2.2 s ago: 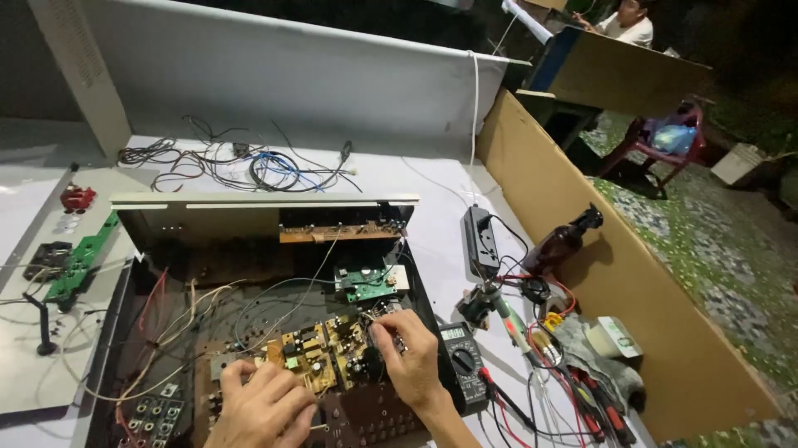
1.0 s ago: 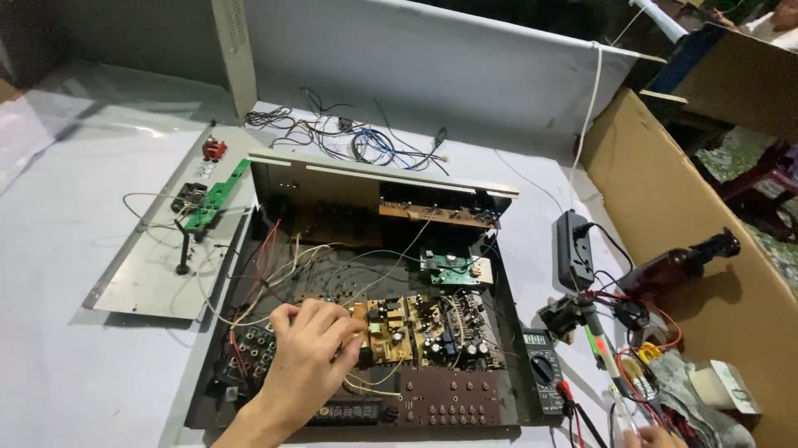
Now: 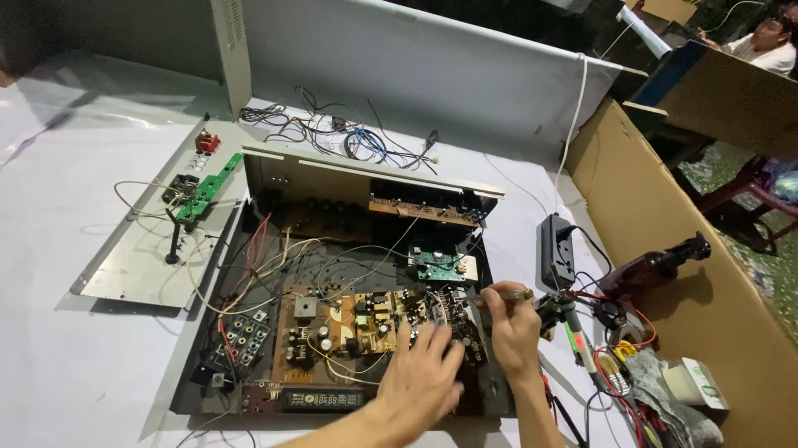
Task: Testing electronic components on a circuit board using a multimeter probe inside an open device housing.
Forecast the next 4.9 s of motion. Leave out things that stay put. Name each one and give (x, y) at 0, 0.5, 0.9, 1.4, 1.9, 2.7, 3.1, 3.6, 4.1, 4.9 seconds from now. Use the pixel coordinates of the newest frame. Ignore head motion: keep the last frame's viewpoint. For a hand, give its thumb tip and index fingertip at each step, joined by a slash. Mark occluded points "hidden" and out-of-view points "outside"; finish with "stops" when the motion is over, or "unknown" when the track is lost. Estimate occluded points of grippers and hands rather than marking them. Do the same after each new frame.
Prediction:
clear-handled tester screwdriver: (501, 296) (503, 302) (502, 299) (508, 287) (512, 322) (488, 323) (494, 323) (504, 321) (502, 317) (491, 328)
left hand: (459, 394)/(456, 351) (448, 365)/(450, 342) (450, 364)/(451, 343) (443, 384)/(449, 339) (337, 311)/(327, 284) (321, 311)/(314, 296) (317, 310)/(314, 297) (312, 317)/(310, 299) (312, 327)/(311, 298) (312, 324)/(309, 300)
right hand: (490, 293)/(487, 294) (489, 295)/(485, 298) (490, 294)/(486, 296) (497, 283)/(491, 285) (490, 310)/(486, 303) (470, 310)/(472, 307) (478, 312)/(478, 308) (485, 308)/(481, 311) (482, 307)/(478, 306) (471, 319)/(465, 313)

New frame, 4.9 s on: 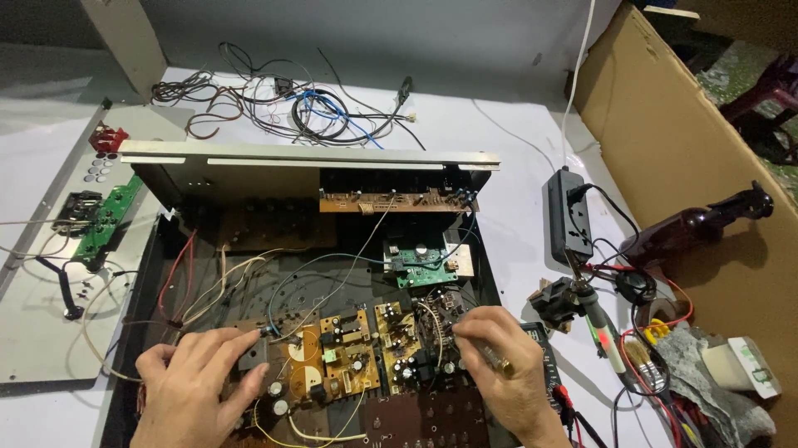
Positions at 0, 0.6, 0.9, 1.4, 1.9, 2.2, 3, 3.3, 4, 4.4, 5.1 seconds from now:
right hand: (461, 343)/(453, 335) (460, 340)/(451, 336) (461, 342)/(448, 337) (462, 344)/(447, 340) (461, 345)/(446, 341) (462, 347)/(447, 344) (458, 341)/(448, 333) (458, 336)/(449, 327) (461, 330)/(456, 319) stops

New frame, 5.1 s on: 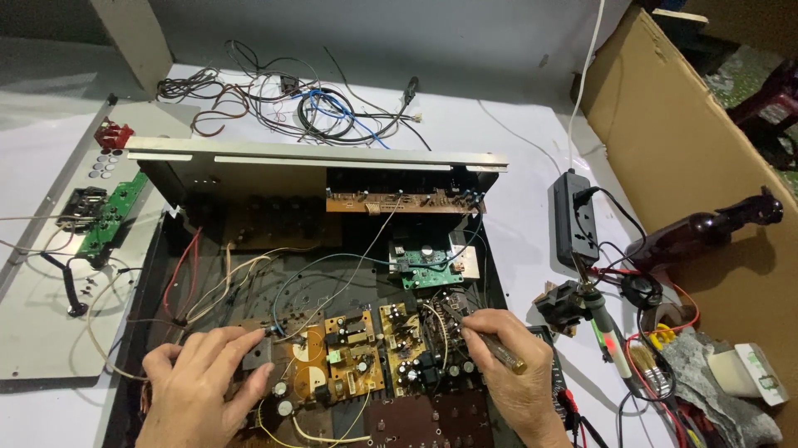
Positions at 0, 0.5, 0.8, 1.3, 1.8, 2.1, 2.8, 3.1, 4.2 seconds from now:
clear-handled tester screwdriver: (495, 347) (501, 342) (499, 345) (485, 359) (518, 334) (512, 329) (519, 329) (520, 329) (505, 324)
right hand: (467, 334)/(463, 326) (472, 328)/(469, 322) (470, 329)/(467, 324) (455, 343)/(452, 333) (498, 329)/(501, 312) (504, 323)/(493, 317) (506, 327)/(519, 307) (509, 329)/(517, 302) (504, 315)/(522, 282)

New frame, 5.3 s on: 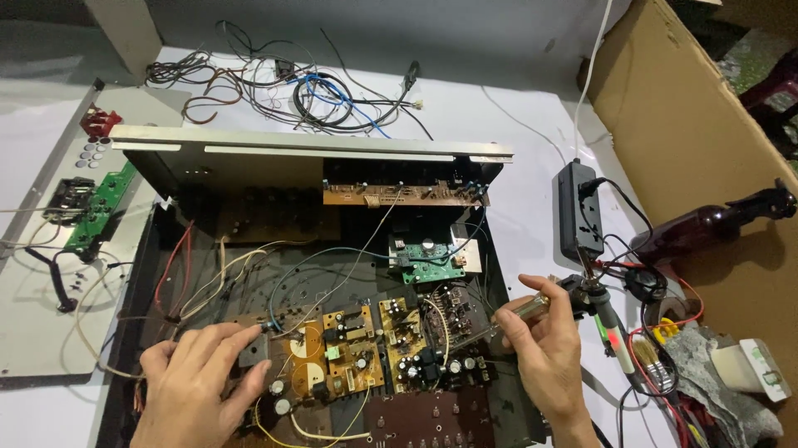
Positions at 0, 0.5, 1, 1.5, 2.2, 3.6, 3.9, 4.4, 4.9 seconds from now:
clear-handled tester screwdriver: (505, 322) (511, 322) (510, 324) (529, 335) (531, 348) (527, 346) (527, 353) (547, 364) (531, 347)
left hand: (265, 366)/(258, 332) (424, 414)/(408, 375) (420, 396)/(417, 376) stops
right hand: (504, 315)/(520, 281) (523, 304)/(533, 273) (516, 308)/(522, 277) (550, 309)/(555, 282) (520, 344)/(518, 325) (508, 345)/(508, 323) (507, 349)/(505, 332) (549, 348)/(557, 332) (513, 339)/(518, 319)

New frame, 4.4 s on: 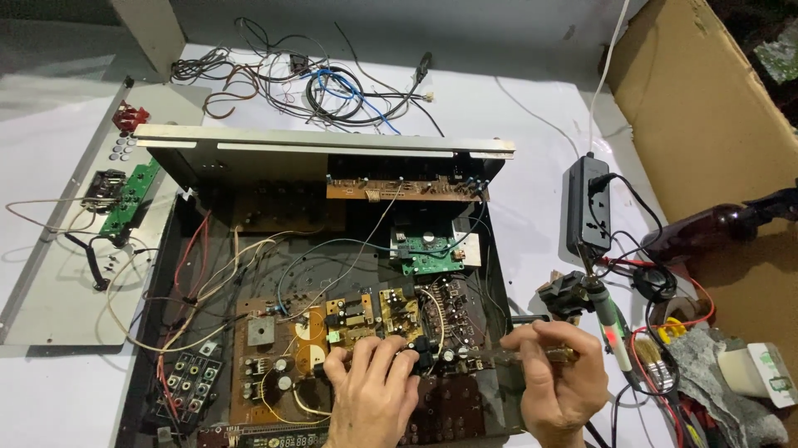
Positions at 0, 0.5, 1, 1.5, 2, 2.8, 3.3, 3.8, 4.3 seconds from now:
clear-handled tester screwdriver: (530, 357) (516, 340) (513, 330) (511, 339) (505, 331) (482, 365) (482, 367) (501, 338) (482, 368)
right hand: (533, 341)/(542, 327) (499, 332)/(505, 313) (504, 324)/(511, 305) (496, 333)/(500, 316) (492, 324)/(495, 310) (464, 358)/(463, 344) (464, 357)/(458, 351) (483, 334)/(482, 321) (467, 357)/(461, 347)

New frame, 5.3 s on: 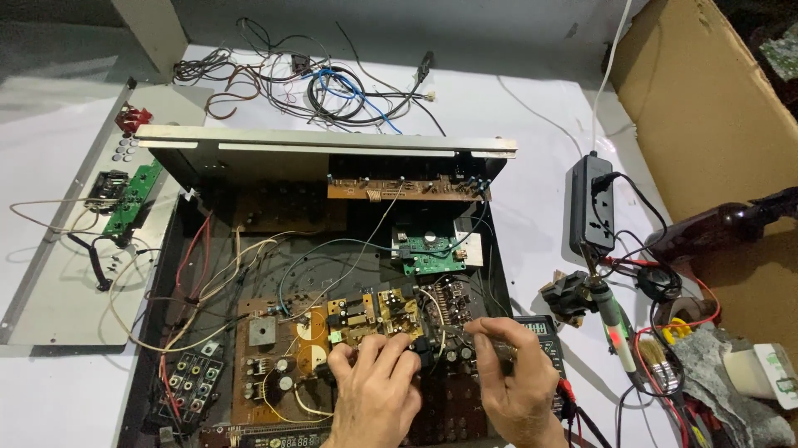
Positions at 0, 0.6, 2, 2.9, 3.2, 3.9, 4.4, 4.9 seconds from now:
left hand: (404, 383)/(412, 362) (402, 383)/(407, 377) (405, 379)/(409, 377) (406, 380)/(409, 375) (405, 381)/(411, 369) (405, 380)/(421, 342) stops
right hand: (481, 339)/(485, 323) (475, 337)/(481, 318) (469, 337)/(480, 331) (464, 336)/(476, 333) (472, 338)/(482, 334) (470, 341)/(476, 340) (472, 340)/(479, 338) (471, 339)/(484, 334)

